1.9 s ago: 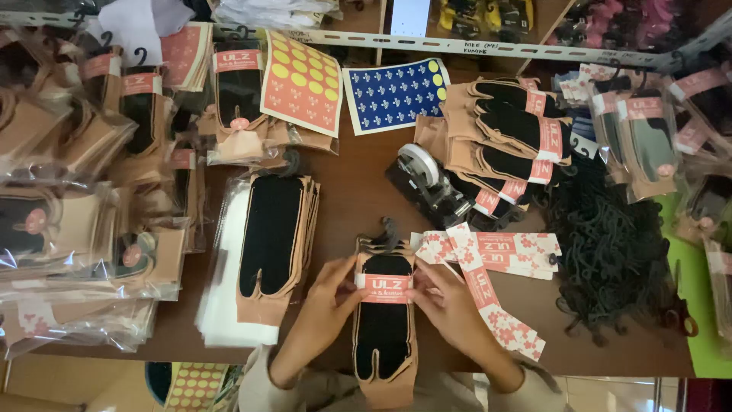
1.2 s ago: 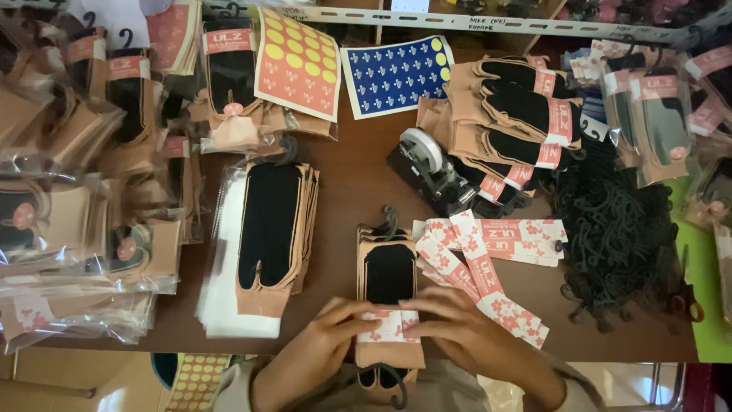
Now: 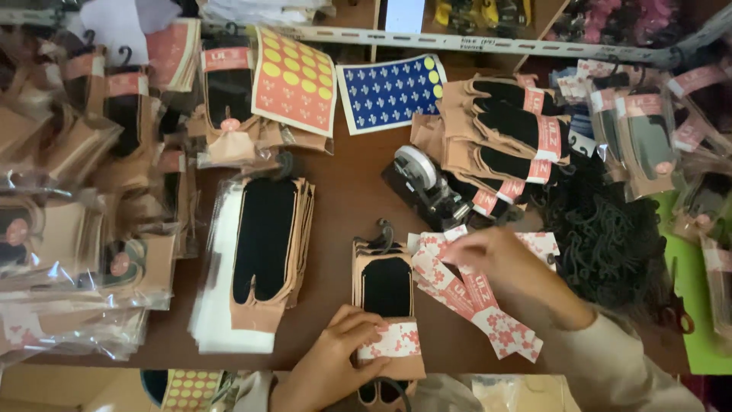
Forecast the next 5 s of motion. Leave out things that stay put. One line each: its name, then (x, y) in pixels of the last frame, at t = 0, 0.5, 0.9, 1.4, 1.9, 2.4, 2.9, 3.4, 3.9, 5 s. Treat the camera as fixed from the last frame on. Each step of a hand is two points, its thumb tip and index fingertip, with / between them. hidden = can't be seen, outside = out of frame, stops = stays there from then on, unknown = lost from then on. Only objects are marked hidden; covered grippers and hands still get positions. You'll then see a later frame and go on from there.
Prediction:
black and tan toe socks: (391, 357) (388, 356) (423, 307) (497, 118) stops
pink floral ULZ label band: (389, 340) (386, 338) (436, 278) (540, 112) stops
pink floral ULZ label band: (480, 291) (480, 291) (480, 291) (480, 291) (480, 291) (480, 291) (480, 291) (480, 291) (480, 288) (387, 289)
small black plastic hook: hidden hidden hidden hidden (530, 212) (535, 218) (531, 230) hidden hidden hidden
left hand: (389, 358)/(383, 337) (387, 358)/(379, 337) (312, 297)/(333, 293) (341, 302)/(350, 291) (346, 306)/(351, 292) (340, 309)/(345, 293) (339, 310)/(343, 294) (344, 312)/(346, 296) (406, 402)/(421, 362) (340, 288)/(351, 283)
right hand: (450, 255)/(443, 265) (430, 333)/(420, 306) (486, 277)/(475, 242) (506, 229)/(492, 210) (541, 217)/(537, 209) (562, 231)/(540, 218) (547, 229)/(542, 222) (584, 225)/(593, 216) (473, 294)/(482, 282) (426, 300)/(417, 291)

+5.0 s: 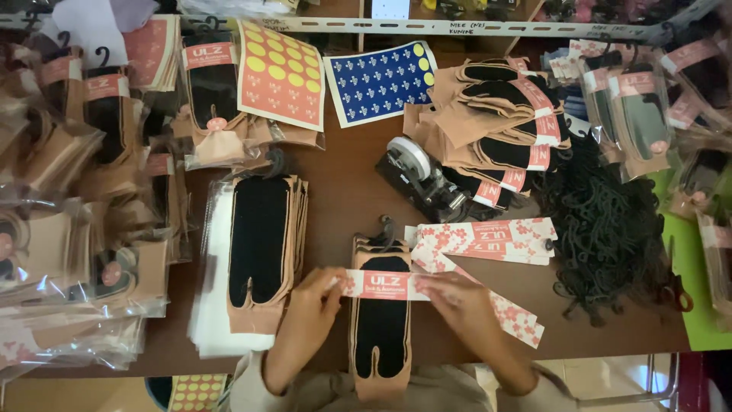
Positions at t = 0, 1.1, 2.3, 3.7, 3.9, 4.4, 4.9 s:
black and tan toe socks: (382, 318) (380, 341) (385, 345) (508, 132) stops
pink floral ULZ label band: (385, 286) (381, 323) (385, 328) (551, 111) stops
pink floral ULZ label band: (486, 298) (486, 298) (486, 298) (486, 298) (486, 298) (473, 296) (394, 338)
left hand: (339, 285)/(349, 280) (354, 331)/(381, 321) (381, 347)/(377, 329) (337, 291)/(344, 282) (360, 298)/(364, 285) (410, 383)/(424, 348) (353, 325)/(350, 313)
right hand: (426, 293)/(417, 285) (412, 334)/(395, 332) (474, 208)/(484, 220) (547, 192)/(567, 170) (468, 284)/(474, 263) (460, 294)/(473, 281) (438, 342)/(432, 333)

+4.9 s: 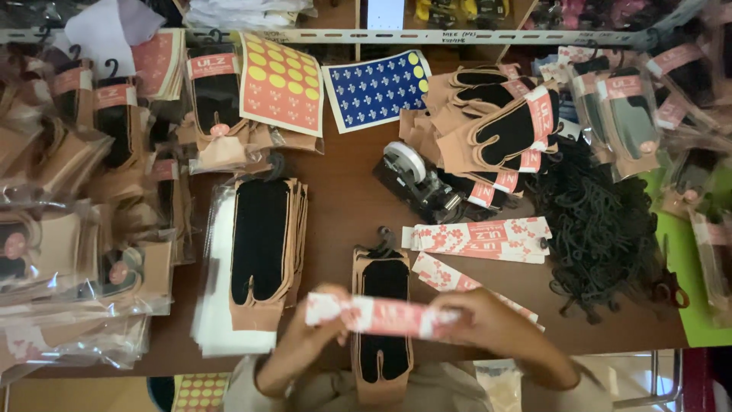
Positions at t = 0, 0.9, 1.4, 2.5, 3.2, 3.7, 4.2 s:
black and tan toe socks: (382, 326) (382, 324) (384, 338) (387, 343) (382, 340) (514, 120) (509, 107)
pink floral ULZ label band: (389, 317) (383, 289) (385, 321) (387, 330) (383, 325) (559, 93) (534, 93)
left hand: (352, 319)/(350, 307) (361, 290)/(356, 256) (353, 336)/(379, 310) (387, 349)/(379, 335) (378, 339)/(374, 313) (327, 286)/(340, 278) (350, 302)/(355, 292)
right hand: (436, 335)/(430, 326) (405, 294)/(407, 263) (412, 342)/(400, 329) (464, 208)/(468, 217) (418, 336)/(397, 315) (574, 127)/(617, 94) (460, 123)/(461, 101)

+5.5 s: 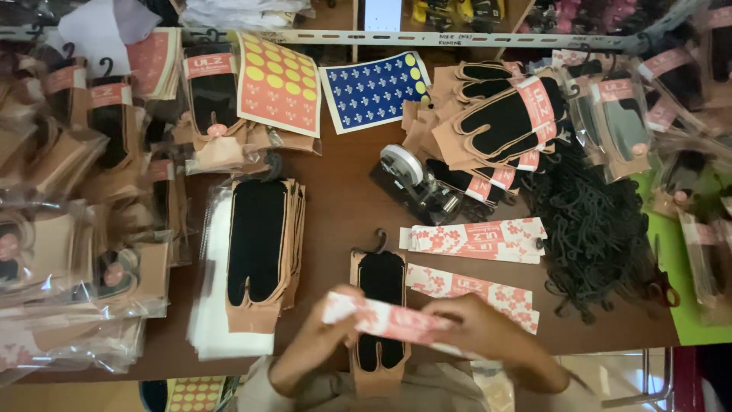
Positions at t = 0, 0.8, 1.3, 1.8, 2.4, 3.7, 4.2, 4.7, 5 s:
black and tan toe socks: (379, 309) (379, 321) (381, 329) (384, 342) (384, 343) (496, 100) (493, 89) stops
pink floral ULZ label band: (391, 322) (378, 284) (379, 312) (383, 327) (383, 328) (539, 87) (528, 76) stops
pink floral ULZ label band: (471, 292) (471, 292) (471, 292) (471, 292) (471, 292) (471, 292) (470, 290) (382, 304) (375, 280)
left hand: (362, 313)/(366, 307) (358, 287)/(351, 267) (354, 327)/(369, 305) (379, 343)/(376, 331) (383, 344)/(376, 329) (340, 292)/(349, 275) (408, 307)/(397, 257) (349, 300)/(350, 292) (329, 282)/(337, 279)
right hand: (423, 339)/(418, 331) (401, 290)/(410, 253) (412, 321)/(400, 320) (455, 192)/(445, 192) (462, 213)/(465, 219) (539, 172)/(565, 151) (467, 294)/(484, 291) (423, 328)/(420, 316) (411, 290)/(407, 273)

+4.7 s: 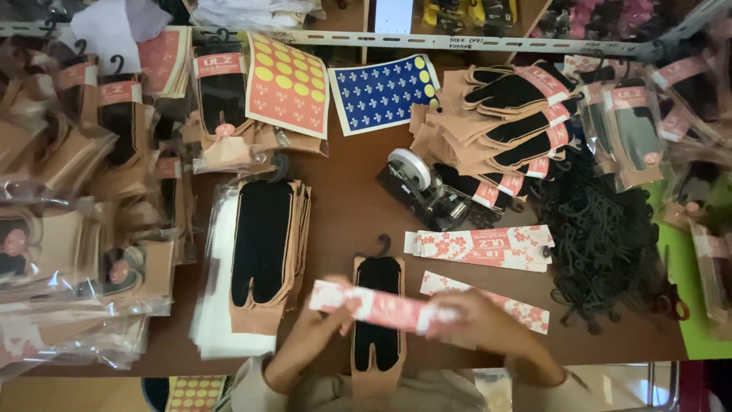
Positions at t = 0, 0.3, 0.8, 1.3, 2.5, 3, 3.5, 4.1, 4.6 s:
black and tan toe socks: (377, 326) (377, 326) (376, 324) (379, 331) (380, 336) (379, 338) (375, 325) (506, 99) (499, 94)
pink floral ULZ label band: (387, 309) (380, 284) (378, 289) (379, 314) (382, 322) (381, 322) (377, 311) (542, 87) (537, 85)
left hand: (353, 304)/(355, 296) (334, 284)/(341, 282) (358, 288)/(351, 256) (353, 323)/(376, 305) (382, 335)/(375, 323) (382, 338)/(380, 321) (363, 312)/(364, 293) (338, 286)/(346, 277) (338, 283)/(345, 273)
right hand: (428, 334)/(425, 322) (416, 295)/(412, 278) (400, 293)/(401, 259) (410, 327)/(396, 324) (483, 225)/(484, 228) (396, 316)/(400, 297) (406, 323)/(392, 317) (552, 118)/(612, 90) (454, 142)/(472, 100)

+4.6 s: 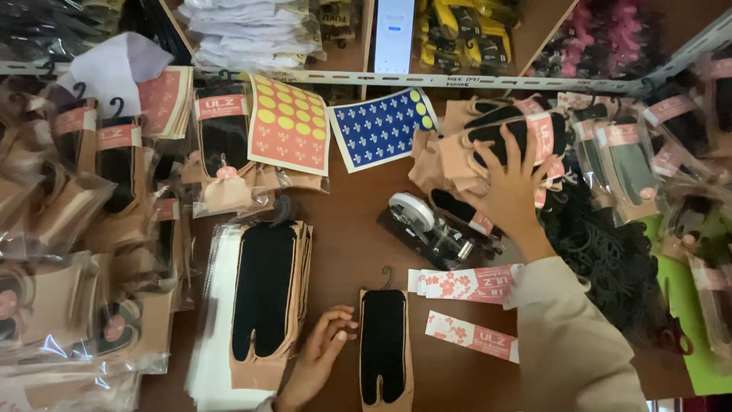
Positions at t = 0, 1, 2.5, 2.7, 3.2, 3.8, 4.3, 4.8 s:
black and tan toe socks: (503, 145) (515, 131) (529, 112) stops
black and tan toe socks: (384, 346) (384, 346) (384, 346) (384, 346) (384, 346) (404, 409) outside outside
pink floral ULZ label band: (540, 135) (555, 122) (566, 116) stops
pink floral ULZ label band: (486, 340) (486, 340) (502, 350) (505, 348) (419, 397) (397, 346) (395, 351) (397, 391)
left hand: (343, 333)/(350, 321) (356, 341)/(359, 329) (423, 360)/(410, 310) (428, 368)/(413, 317) (367, 368)/(363, 362) (376, 341)/(365, 335) (372, 347)/(370, 349) (370, 383)/(390, 380)
right hand: (457, 185)/(475, 147) (491, 200)/(506, 143) (499, 344)/(494, 332) (510, 336)/(502, 332) (451, 387)/(438, 381) (410, 345)/(419, 335) (417, 351)/(417, 341) (436, 365)/(420, 362)

